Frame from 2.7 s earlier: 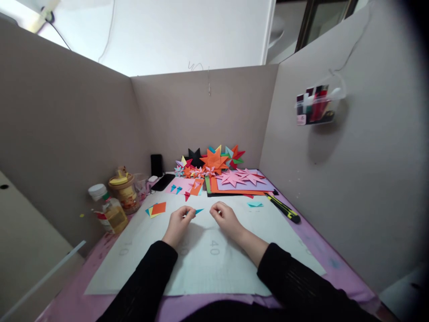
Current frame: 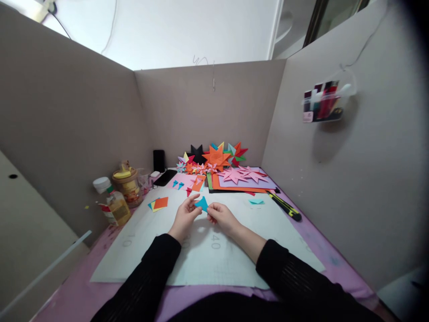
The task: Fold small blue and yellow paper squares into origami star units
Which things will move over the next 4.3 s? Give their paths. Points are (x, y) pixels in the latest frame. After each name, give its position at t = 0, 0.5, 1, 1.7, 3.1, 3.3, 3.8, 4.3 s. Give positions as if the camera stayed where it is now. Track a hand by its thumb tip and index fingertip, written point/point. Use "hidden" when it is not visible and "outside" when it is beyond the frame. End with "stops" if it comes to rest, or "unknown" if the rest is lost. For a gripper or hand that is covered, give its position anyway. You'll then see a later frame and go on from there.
left hand: (203, 208)/(200, 195) (203, 210)/(201, 205) (201, 204)/(203, 203) (202, 208)/(203, 207) (201, 211)/(203, 208) (203, 211)/(202, 206) (206, 212)/(204, 209) (208, 214)/(206, 210)
right hand: (207, 208)/(209, 213) (208, 209)/(209, 209) (212, 206)/(214, 203) (208, 210)/(209, 208) (208, 214)/(210, 211) (208, 214)/(210, 211) (209, 211)/(208, 211) (209, 210)/(211, 208)

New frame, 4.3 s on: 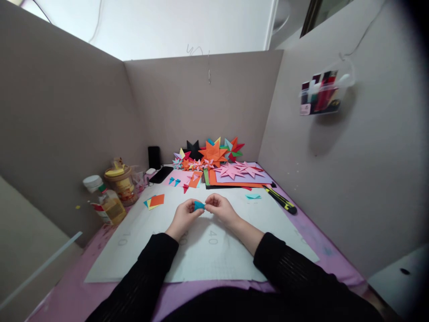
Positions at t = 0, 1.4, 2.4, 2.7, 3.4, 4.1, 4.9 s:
left hand: (204, 210)/(202, 206) (201, 208)/(202, 201) (200, 209)/(201, 210) (199, 207)/(199, 208) (199, 204)/(196, 206) (202, 207)/(197, 194) (199, 203)/(191, 194)
right hand: (205, 207)/(207, 204) (207, 210)/(206, 212) (205, 216)/(207, 220) (206, 216)/(205, 216) (205, 211)/(205, 215) (206, 210)/(207, 213) (207, 204)/(208, 209)

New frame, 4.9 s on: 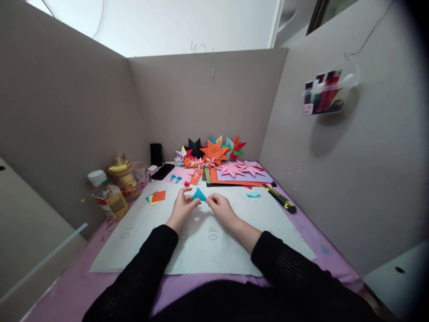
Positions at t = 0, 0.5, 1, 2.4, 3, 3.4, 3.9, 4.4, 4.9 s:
blue folded origami paper: (199, 195) (206, 197) (207, 198) (208, 204) (207, 201) (204, 203) (205, 200) stops
left hand: (200, 199)/(192, 190) (201, 200)/(197, 193) (202, 201)/(202, 203) (204, 205)/(201, 205) (203, 205)/(199, 205) (200, 205)/(197, 201) (200, 204)/(198, 202) (203, 203)/(200, 202) (202, 202)/(201, 198)

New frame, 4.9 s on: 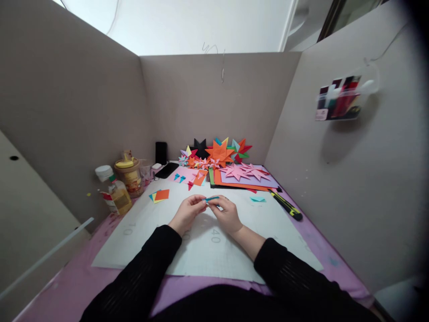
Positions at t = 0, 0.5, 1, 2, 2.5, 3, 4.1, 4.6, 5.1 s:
blue folded origami paper: (212, 199) (213, 201) (215, 201) (210, 202) (208, 204) (211, 211) stops
left hand: (207, 203)/(205, 199) (207, 201)/(205, 199) (207, 201)/(207, 200) (206, 201)/(206, 203) (204, 199)/(204, 203) (207, 203)/(207, 205) stops
right hand: (212, 204)/(208, 204) (213, 202)/(212, 203) (213, 201)/(217, 195) (213, 202)/(211, 205) (211, 203)/(209, 200) (211, 203)/(211, 207) stops

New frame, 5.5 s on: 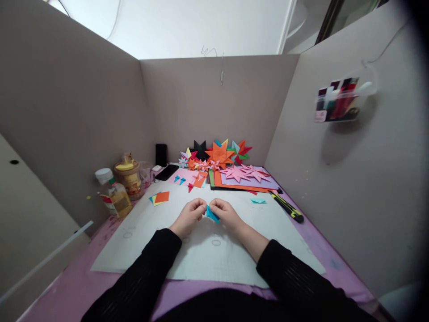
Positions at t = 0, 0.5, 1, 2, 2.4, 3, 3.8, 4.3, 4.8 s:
blue folded origami paper: (212, 214) (213, 214) (210, 203) (213, 202) (214, 202) (214, 202) (211, 201) (221, 197) (214, 205)
left hand: (207, 206)/(206, 210) (210, 209)/(208, 212) (204, 202)/(203, 204) (206, 206)/(206, 204) (205, 206)/(206, 204) (207, 209)/(208, 204) (206, 205)/(200, 203) (205, 206)/(202, 202) (206, 207)/(206, 212)
right hand: (210, 207)/(212, 211) (210, 206)/(213, 211) (210, 207)/(211, 202) (211, 206)/(212, 202) (213, 205)/(213, 202) (213, 205)/(212, 203) (210, 206)/(211, 206) (218, 199)/(219, 202) (212, 205)/(214, 210)

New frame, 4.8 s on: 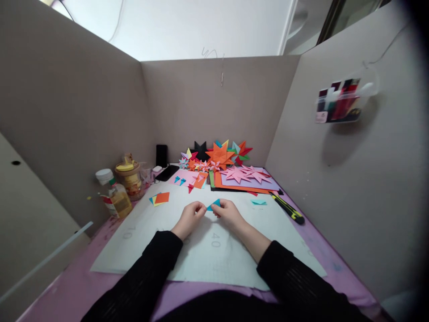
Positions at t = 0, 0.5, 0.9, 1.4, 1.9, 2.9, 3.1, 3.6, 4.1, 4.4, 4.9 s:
left hand: (207, 208)/(206, 213) (209, 211)/(208, 212) (207, 206)/(204, 213) (208, 209)/(207, 212) (206, 206)/(203, 203) (208, 206)/(206, 207) (208, 206)/(207, 207) (210, 207)/(208, 207) (209, 208)/(208, 213) (207, 206)/(206, 207) (210, 209)/(207, 211)
right hand: (212, 206)/(215, 211) (212, 207)/(218, 211) (214, 199)/(215, 203) (215, 203)/(214, 201) (213, 207)/(213, 202) (212, 204)/(215, 205) (212, 203)/(218, 203) (214, 202)/(220, 200) (214, 203)/(221, 198) (217, 205)/(221, 199) (213, 206)/(216, 201)

